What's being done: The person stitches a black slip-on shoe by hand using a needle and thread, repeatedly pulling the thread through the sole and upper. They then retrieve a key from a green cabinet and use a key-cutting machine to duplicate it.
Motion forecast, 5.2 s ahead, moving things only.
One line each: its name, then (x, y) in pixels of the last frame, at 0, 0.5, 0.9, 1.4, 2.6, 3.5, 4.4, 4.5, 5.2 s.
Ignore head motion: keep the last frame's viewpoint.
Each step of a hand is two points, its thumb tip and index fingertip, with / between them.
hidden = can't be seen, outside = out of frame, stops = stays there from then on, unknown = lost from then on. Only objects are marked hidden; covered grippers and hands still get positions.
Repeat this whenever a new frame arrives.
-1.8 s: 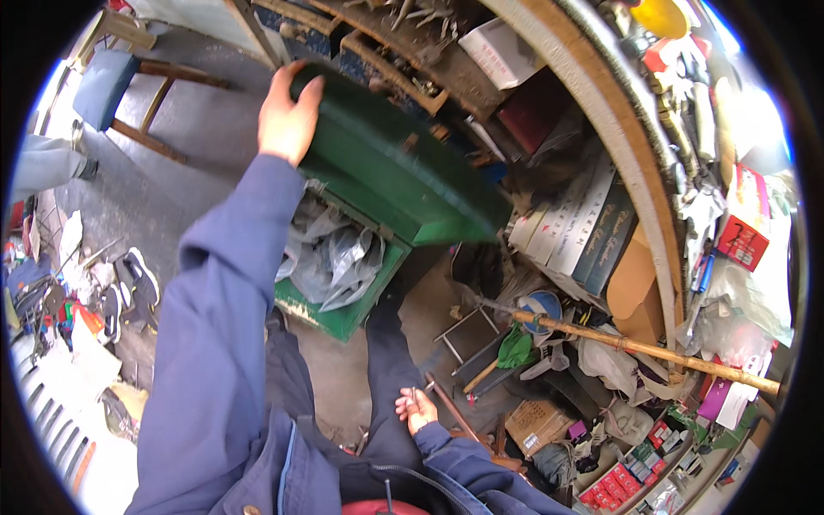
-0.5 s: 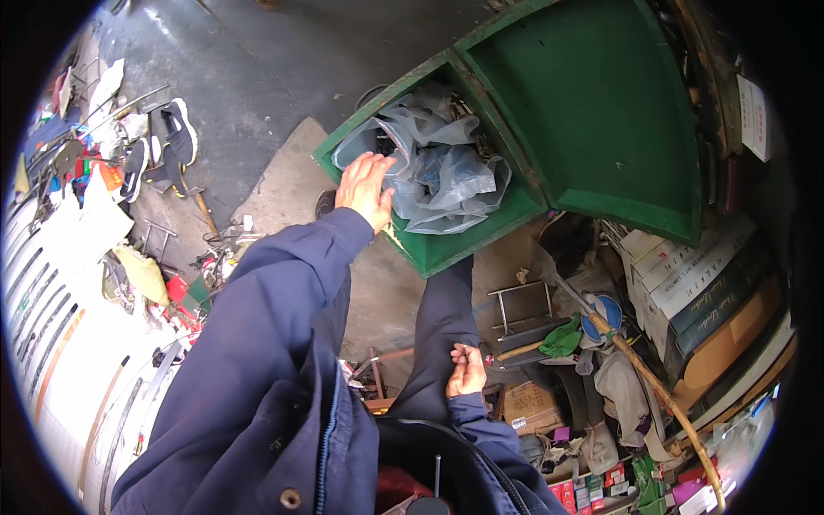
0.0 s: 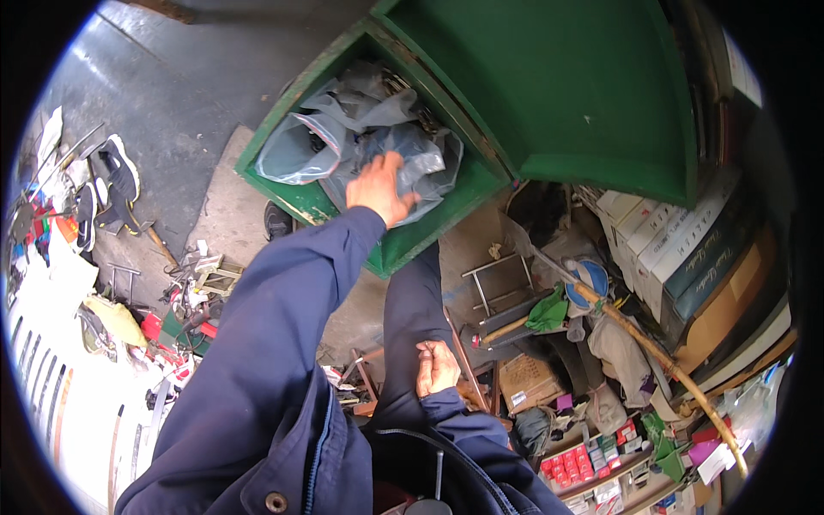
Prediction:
clear plastic bag of light-blue keys: (407, 154) (366, 163) (396, 195) (372, 162) (413, 187) (373, 141) (381, 158) (381, 158) (396, 172)
black-headed key: hidden hidden hidden hidden (475, 214) (463, 205) (440, 256) (438, 255) (430, 191)
left hand: (408, 188)/(397, 165) (341, 180)/(339, 184) (399, 251)/(397, 246) (333, 171)/(332, 175) (394, 232)/(388, 199) (333, 164)/(340, 160) (380, 222)/(384, 212) (381, 223)/(384, 213) (343, 229)/(354, 213)
right hand: (427, 351)/(423, 347) (426, 349)/(421, 345) (426, 349)/(421, 344) (426, 348)/(421, 343) (464, 209)/(459, 221) (452, 204)/(437, 207) (430, 254)/(422, 254) (428, 254)/(421, 251) (430, 199)/(437, 196)

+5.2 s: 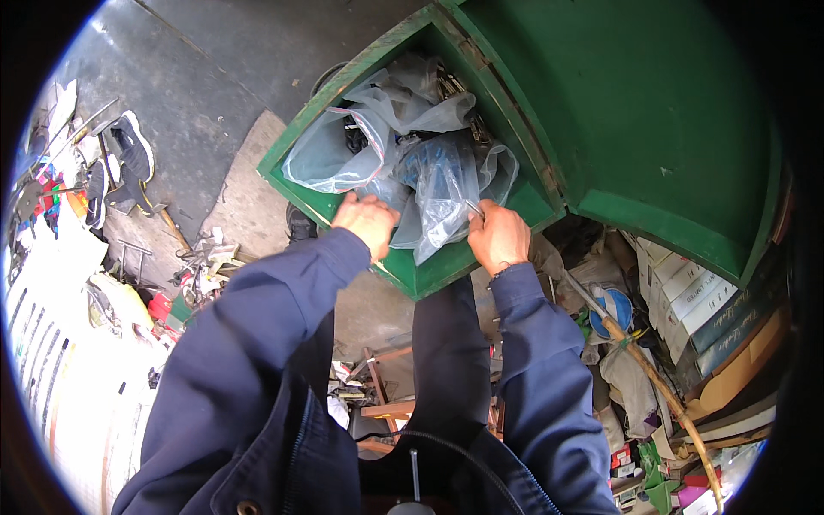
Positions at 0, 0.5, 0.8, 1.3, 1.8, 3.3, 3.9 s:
clear plastic bag of light-blue keys: (440, 184) (452, 195) (453, 196) (452, 201) (467, 196) stops
clear plastic bag of dark-blue key blanks: (415, 109) (415, 109) (415, 109) (437, 127) stops
clear zip bag with red seal: (390, 202) (398, 205) (394, 218) (399, 227) stops
black-headed key: (475, 209) (508, 221) (508, 222) hidden hidden (449, 145) (461, 165)
left hand: (375, 238)/(388, 222) (384, 228)/(398, 225) (401, 275)/(404, 270) (427, 149)/(426, 149) (409, 180)/(407, 185) (392, 178)/(391, 177) (395, 171)/(388, 174)
right hand: (474, 218)/(481, 215) (504, 222)/(512, 227) (501, 221)/(508, 223) (486, 209)/(488, 202) (454, 154)/(447, 177) (423, 129)/(449, 145) (437, 150)/(462, 156)

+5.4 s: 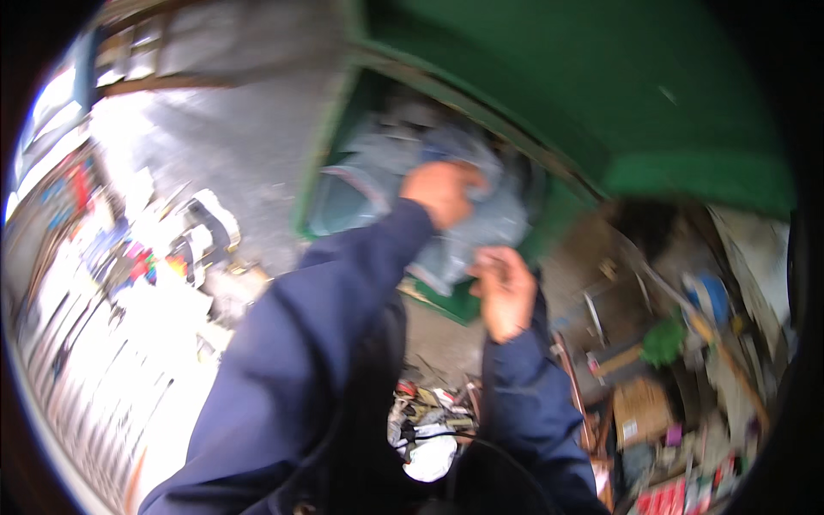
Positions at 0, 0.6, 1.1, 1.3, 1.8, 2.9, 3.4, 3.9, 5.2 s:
green wooden box lid: (605, 84) (605, 84) (605, 84) (605, 84) (605, 84) outside outside (566, 7) (176, 360)
clear plastic bag of dark-blue key blanks: (457, 154) (430, 127) (448, 129) (455, 132) (451, 138) (359, 190) (359, 190) (359, 190) hidden
blue-headed key blanks: hidden hidden hidden hidden (438, 144) (350, 390) (365, 316) (389, 318) (271, 402)
left hand: (461, 196)/(478, 182) (446, 153)/(443, 149) (440, 148)/(441, 144) (445, 143)/(446, 140) (436, 156)/(430, 147) (350, 395)/(361, 393) (365, 343)/(390, 310) (381, 342)/(411, 288) (265, 404)/(282, 402)
right hand: (483, 258)/(479, 258) (477, 262)/(474, 259) (469, 268)/(469, 263) (470, 267)/(469, 263) (474, 262)/(474, 258) unknown

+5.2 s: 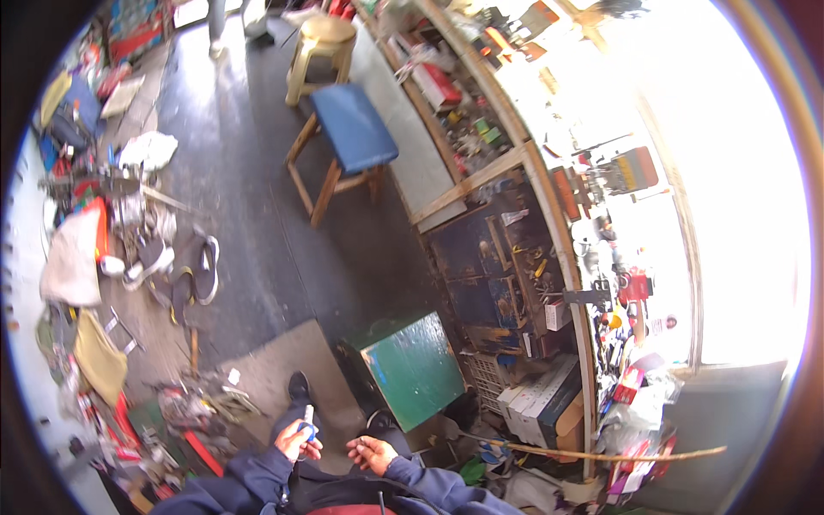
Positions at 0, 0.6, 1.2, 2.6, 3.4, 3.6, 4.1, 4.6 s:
blue-headed key blanks: (308, 429) (276, 231) (354, 93) (459, 60) (418, 47) (409, 49) (403, 67) (405, 73)
black-headed key: hidden hidden (425, 119) (500, 95) (511, 108) (522, 107) (425, 72) (420, 74)
left hand: (306, 427)/(314, 431) (260, 225)/(287, 217) (342, 80)/(362, 87) (455, 36)/(463, 62) (417, 28)/(425, 52) (403, 29)/(417, 53) (404, 53)/(415, 70) (413, 71)/(418, 77)
right hand: (356, 447)/(347, 445) (390, 346)/(382, 339) (425, 121)/(405, 114) (503, 98)/(494, 94) (511, 107)/(511, 109) (520, 107)/(523, 108) (428, 72)/(422, 73) (421, 74)/(416, 78)

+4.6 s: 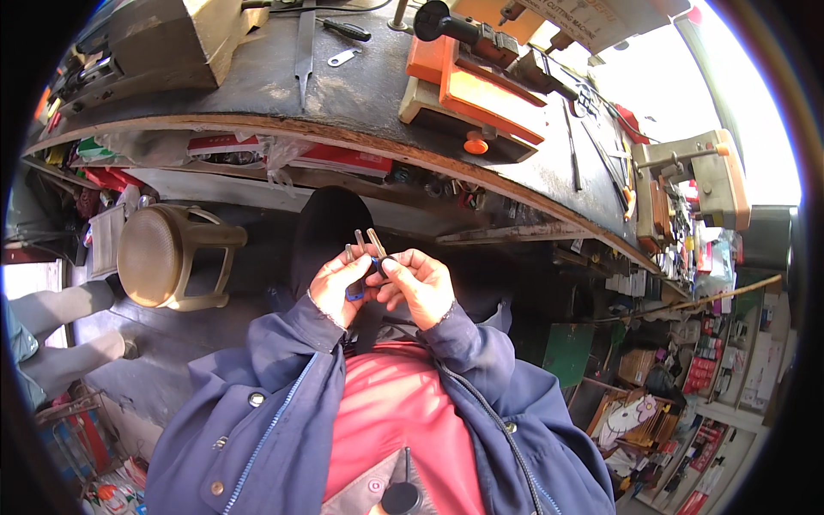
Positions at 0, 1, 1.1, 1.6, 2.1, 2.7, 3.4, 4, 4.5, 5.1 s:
blue-headed key blanks: (358, 273) (326, 274) (326, 266) (317, 287) (314, 272) (367, 259) (387, 270) (453, 196) hidden hidden
black-headed key: (380, 255) (331, 255) (332, 244) (323, 260) (317, 239) (377, 215) (401, 230) (464, 137) (515, 178) (540, 164)
small flat metal wrench: (342, 57) (342, 57) (342, 57) hidden hidden (590, 109) (543, 66) (558, 67) stops
left hand: (360, 254)/(374, 248) (328, 234)/(339, 250) (327, 223)/(339, 237) (310, 237)/(327, 242) (312, 225)/(326, 230) (381, 212)/(391, 217) (410, 227)/(412, 227) (475, 132)/(455, 85) (509, 169)/(504, 140) (510, 193)/(571, 194)
right hand: (388, 261)/(384, 265) (435, 238)/(435, 235) (481, 202)/(483, 199) (328, 97)/(331, 75) (353, 155)/(331, 124) (591, 126)/(597, 107) (551, 77)/(554, 68) (575, 133)/(588, 113) (519, 203)/(526, 187) (557, 171)/(533, 171)

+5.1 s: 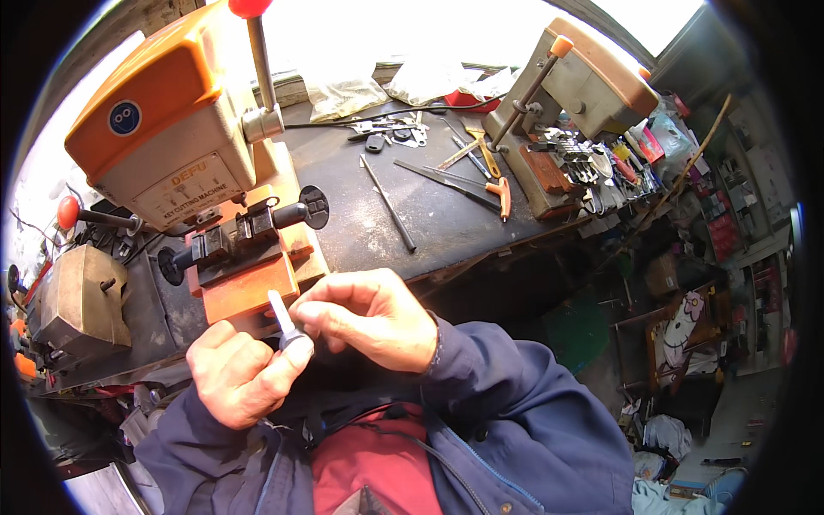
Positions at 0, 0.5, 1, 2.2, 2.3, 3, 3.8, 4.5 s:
black-headed key: (287, 327) (258, 283) (253, 285) (251, 283) (252, 283) (250, 282) (252, 268) (262, 252)
thin metal file with dark handle: (388, 203) (390, 191) (372, 153) (377, 160) (377, 160) (377, 160) hidden hidden
left hand: (292, 355)/(311, 347) (259, 303)/(261, 295) (264, 310)/(250, 296) (260, 303)/(249, 292) (257, 304)/(250, 294) (256, 298)/(249, 294) (254, 299)/(249, 284) (266, 282)/(259, 257)
right hand: (309, 317)/(300, 322) (417, 220)/(430, 217) (387, 165)/(386, 163) (386, 196)/(392, 191) (385, 198)/(391, 195) (364, 211)/(356, 194) (281, 240)/(269, 230) (322, 192)/(321, 179)

